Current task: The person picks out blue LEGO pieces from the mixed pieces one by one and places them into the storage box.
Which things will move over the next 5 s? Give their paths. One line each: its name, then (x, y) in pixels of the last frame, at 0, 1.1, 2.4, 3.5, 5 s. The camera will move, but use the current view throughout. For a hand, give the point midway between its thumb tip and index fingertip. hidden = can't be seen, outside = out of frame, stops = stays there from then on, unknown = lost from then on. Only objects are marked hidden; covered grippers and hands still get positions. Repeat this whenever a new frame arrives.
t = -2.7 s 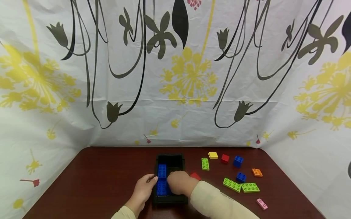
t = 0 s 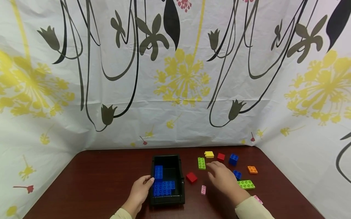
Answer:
small blue square brick: (237, 175) (237, 175) (235, 173) (226, 167) (182, 169)
right hand: (210, 170) (235, 172) (237, 175) (227, 169) (183, 170)

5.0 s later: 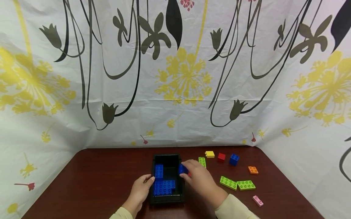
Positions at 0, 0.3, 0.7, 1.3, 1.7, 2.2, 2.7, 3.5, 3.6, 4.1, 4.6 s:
small blue square brick: (183, 169) (175, 172) (169, 172) (166, 173) (165, 173) hidden hidden hidden hidden hidden hidden
right hand: (184, 170) (177, 172) (172, 173) (169, 174) (168, 174) (168, 176) (167, 177) (169, 179) stops

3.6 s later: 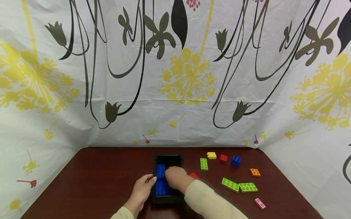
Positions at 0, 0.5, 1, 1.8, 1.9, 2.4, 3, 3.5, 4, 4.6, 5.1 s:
right hand: (171, 179) (171, 181) (170, 180) (174, 168) (177, 166) (192, 164) (208, 161) (219, 158) (229, 156) (235, 157) (238, 159)

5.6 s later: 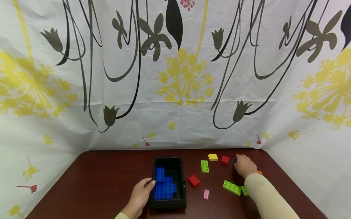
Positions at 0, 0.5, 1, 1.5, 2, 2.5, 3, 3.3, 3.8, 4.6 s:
tall blue square brick: (236, 161) (236, 162) (235, 163) (235, 163) (234, 163) (229, 160) (218, 155) (213, 153) (204, 153) (185, 158)
right hand: (240, 160) (241, 160) (240, 161) (240, 162) (239, 162) (232, 158) (222, 154) (217, 153) (207, 153) (190, 159)

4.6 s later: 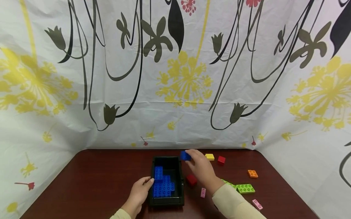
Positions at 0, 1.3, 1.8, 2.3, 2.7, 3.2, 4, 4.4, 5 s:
tall blue square brick: (185, 156) (171, 163) (169, 164) (166, 167) (165, 169) (165, 170) hidden hidden hidden
right hand: (188, 157) (174, 163) (171, 165) (169, 167) (168, 168) stops

